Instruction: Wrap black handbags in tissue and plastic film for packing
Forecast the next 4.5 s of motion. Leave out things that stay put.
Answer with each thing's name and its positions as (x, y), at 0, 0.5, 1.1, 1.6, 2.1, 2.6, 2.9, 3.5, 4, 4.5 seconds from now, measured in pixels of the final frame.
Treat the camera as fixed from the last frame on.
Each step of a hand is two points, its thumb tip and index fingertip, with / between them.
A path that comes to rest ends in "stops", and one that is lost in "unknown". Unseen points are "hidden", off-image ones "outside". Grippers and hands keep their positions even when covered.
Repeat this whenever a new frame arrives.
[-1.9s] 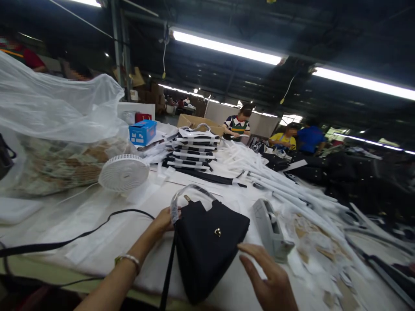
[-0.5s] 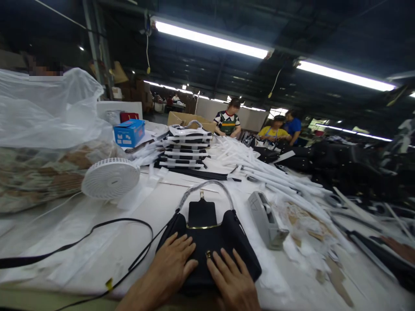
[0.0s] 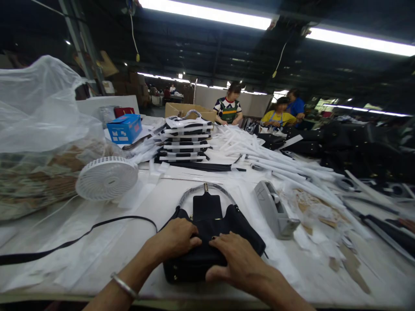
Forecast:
left hand: (200, 241)/(196, 244) (194, 225)/(198, 221) (163, 193)/(158, 190) (203, 226)/(204, 221) (205, 241)/(206, 238) (200, 242)/(205, 234) (202, 240)/(207, 235) (203, 217)/(196, 216) (202, 217)/(199, 211) (214, 196)/(214, 197)
right hand: (208, 278)/(210, 244) (214, 241)/(209, 244) (213, 244)/(208, 244) (215, 243)/(208, 238) (216, 243)/(211, 244) (222, 234)/(218, 225) (221, 235)/(218, 228) (209, 223)/(216, 218) (207, 224)/(217, 224) (211, 221)/(218, 222)

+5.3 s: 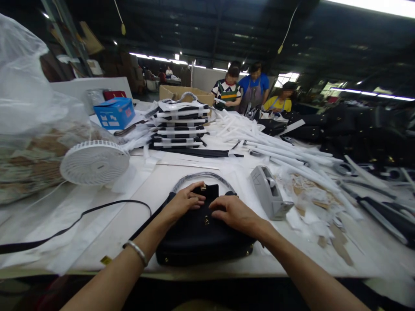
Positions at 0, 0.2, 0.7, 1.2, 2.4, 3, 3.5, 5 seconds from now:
left hand: (201, 201)/(202, 184) (201, 200)/(204, 188) (200, 198)/(205, 192) (204, 198)/(205, 194) (199, 194)/(201, 189) (202, 198)/(199, 192) (208, 201)/(205, 206) (200, 202)/(200, 208)
right hand: (214, 213)/(207, 211) (211, 220)/(206, 223) (208, 226)/(203, 224) (210, 221)/(203, 230) (204, 206)/(198, 202) (207, 199)/(212, 195) (207, 199)/(208, 196) (204, 200)/(206, 192)

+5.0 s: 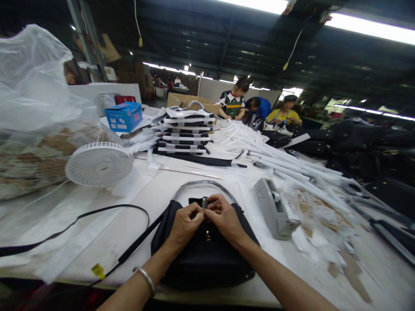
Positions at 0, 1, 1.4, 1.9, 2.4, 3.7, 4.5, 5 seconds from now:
black handbag with gold clasp: (206, 245) (206, 244) (205, 241) (206, 244) (208, 245) (201, 239) (207, 237) (206, 242)
left hand: (202, 213)/(201, 220) (206, 200)/(205, 211) (208, 198)/(208, 206) (211, 203)/(210, 207) (214, 213)/(215, 208) (212, 208)/(208, 208) (214, 207)/(209, 210) (220, 214)/(219, 218)
right hand: (205, 211)/(208, 202) (209, 211)/(206, 213) (211, 213)/(208, 214) (216, 207)/(212, 210) (220, 201)/(220, 205) outside (291, 288)/(278, 265) (221, 272)/(219, 239)

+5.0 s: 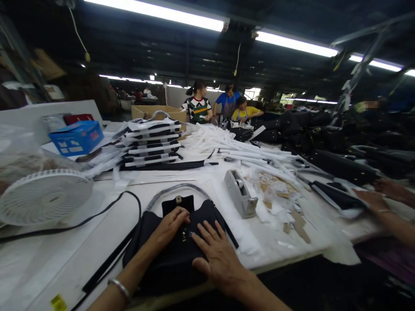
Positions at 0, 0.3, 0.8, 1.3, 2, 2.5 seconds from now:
black handbag with gold clasp: (178, 242) (179, 239) (174, 236) (176, 237) (171, 231) (175, 226)
left hand: (187, 212)/(190, 217) (178, 270)/(184, 234) (187, 265)/(195, 229) (187, 252)/(198, 232) (165, 250)/(178, 225) (140, 250)/(163, 231)
right hand: (194, 263)/(192, 236) (203, 250)/(205, 221) (256, 282)/(246, 271) (275, 259)/(276, 261) (197, 243)/(186, 229) (202, 234)/(186, 231)

